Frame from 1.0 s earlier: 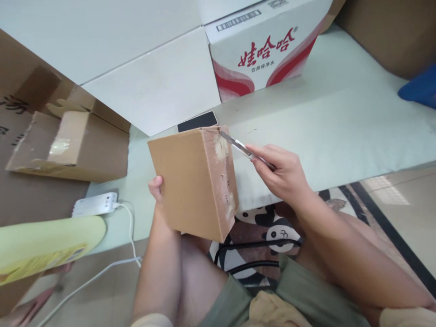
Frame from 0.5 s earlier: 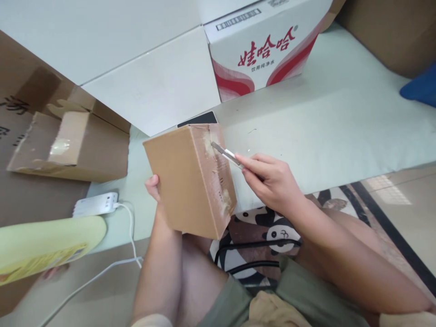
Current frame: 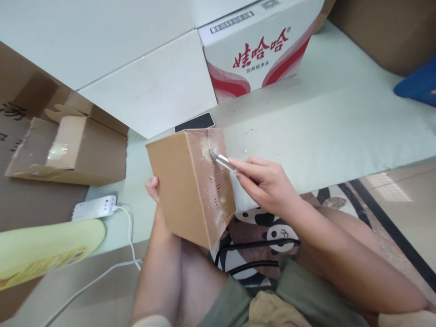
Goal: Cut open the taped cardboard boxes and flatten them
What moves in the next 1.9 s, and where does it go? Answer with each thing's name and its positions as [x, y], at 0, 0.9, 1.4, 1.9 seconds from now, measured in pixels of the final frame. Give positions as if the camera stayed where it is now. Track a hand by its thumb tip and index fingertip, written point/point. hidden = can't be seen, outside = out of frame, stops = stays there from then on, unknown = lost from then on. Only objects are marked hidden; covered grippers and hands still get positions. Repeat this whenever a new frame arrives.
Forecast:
silver utility knife: [228, 164] [215, 179] [217, 189] [227, 188]
small taped brown cardboard box: [192, 184] hidden hidden [170, 170]
right hand: [241, 172]/[223, 162] [236, 185]/[216, 180] [236, 191]/[214, 188] [240, 192]/[218, 190]

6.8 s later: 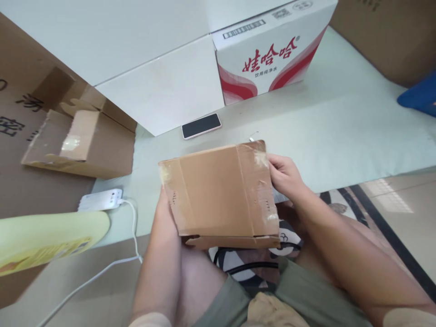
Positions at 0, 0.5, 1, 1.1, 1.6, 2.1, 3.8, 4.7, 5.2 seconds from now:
small taped brown cardboard box: [219, 193] [201, 162] [220, 160] [223, 157] [224, 153] [212, 150] outside hidden hidden
small taped brown cardboard box: [83, 144] [83, 144] [83, 144] [83, 144] [83, 144] [83, 144] [83, 144] [83, 144] [94, 155]
left hand: [178, 177]/[190, 185] [153, 167]/[169, 168] [168, 158]/[169, 159] [175, 161]/[170, 160] [154, 159]/[167, 154] [154, 160]/[162, 158] [170, 158]/[172, 162] [124, 176]/[128, 185] [118, 176]/[120, 184]
right hand: [253, 162]/[262, 175] [268, 154]/[253, 166] [274, 143]/[281, 130] [277, 143]/[284, 127] [265, 151]/[262, 146] [244, 181]/[259, 195] outside [108, 172]/[97, 167] [92, 153]/[84, 147]

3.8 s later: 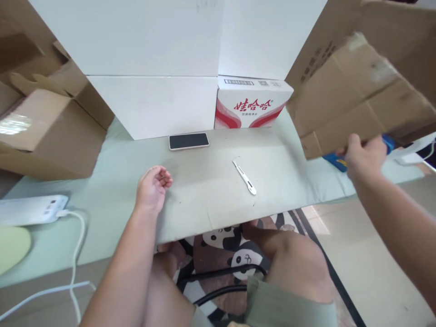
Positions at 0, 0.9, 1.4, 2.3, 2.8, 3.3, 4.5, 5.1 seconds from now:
silver utility knife: [245, 178] [245, 178] [245, 178] [245, 178] [245, 178] hidden [243, 172] [240, 168]
small taped brown cardboard box: [48, 134] [48, 134] [44, 147] [24, 134] [131, 163] [208, 183] [178, 151] [178, 145]
left hand: [160, 167]/[161, 171] [94, 180]/[97, 191] [84, 179]/[86, 189] [80, 183]/[78, 198] [82, 174]/[100, 170] [152, 179]/[166, 171] [155, 164]/[167, 161] [150, 166]/[164, 158]
right hand: [349, 139]/[350, 138] [75, 172]/[57, 163] [48, 145]/[36, 135] [14, 127]/[9, 109] unknown

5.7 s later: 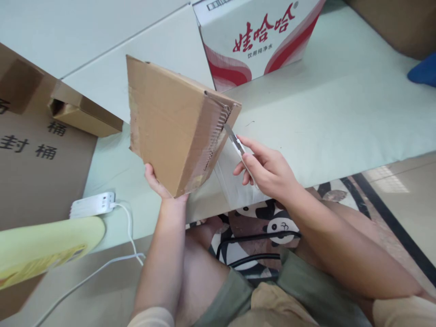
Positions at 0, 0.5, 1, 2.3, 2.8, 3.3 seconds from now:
silver utility knife: [238, 147] [240, 146] [241, 149] [230, 164] [215, 196] [235, 170]
small taped brown cardboard box: [178, 125] [178, 125] hidden [177, 129] [188, 131] [162, 136]
right hand: [239, 155]/[228, 141] [241, 157]/[233, 141] [240, 159]/[234, 141] [228, 173]/[218, 157] [213, 200]/[206, 189] [234, 176]/[229, 174]

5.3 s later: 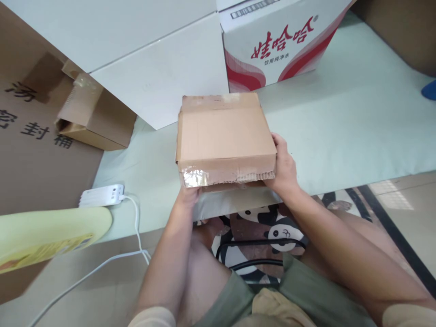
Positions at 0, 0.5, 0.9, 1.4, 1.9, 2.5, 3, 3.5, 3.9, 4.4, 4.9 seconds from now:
small taped brown cardboard box: [225, 141] [203, 147] [206, 147] [215, 140] [225, 132] [223, 140] [223, 140] [345, 104] outside hidden hidden
left hand: [202, 180]/[195, 170] [163, 166]/[178, 150] [179, 157]/[182, 154] [178, 156]/[184, 153] [151, 158]/[158, 157] [169, 157]/[172, 160] [164, 154]/[169, 162] [171, 160]/[174, 161] [175, 160]/[179, 162] [173, 158]/[177, 162] [139, 167]/[143, 175]
right hand: [255, 163]/[266, 132] [246, 184]/[230, 166] [249, 169]/[239, 155] [267, 146]/[254, 151] [271, 151]/[264, 145] [268, 154]/[258, 148] [272, 148]/[265, 156] unknown

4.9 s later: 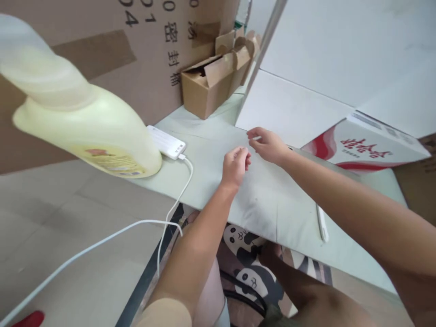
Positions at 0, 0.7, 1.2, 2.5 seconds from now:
small taped brown cardboard box: [208, 84] [218, 97] [290, 201] [280, 174]
left hand: [247, 150]/[249, 158] [202, 143]/[206, 148] [279, 162]/[284, 150] [272, 164]/[269, 168]
right hand: [252, 142]/[247, 137] [230, 123]/[230, 109] [344, 230]/[352, 223] [333, 213]/[326, 199]

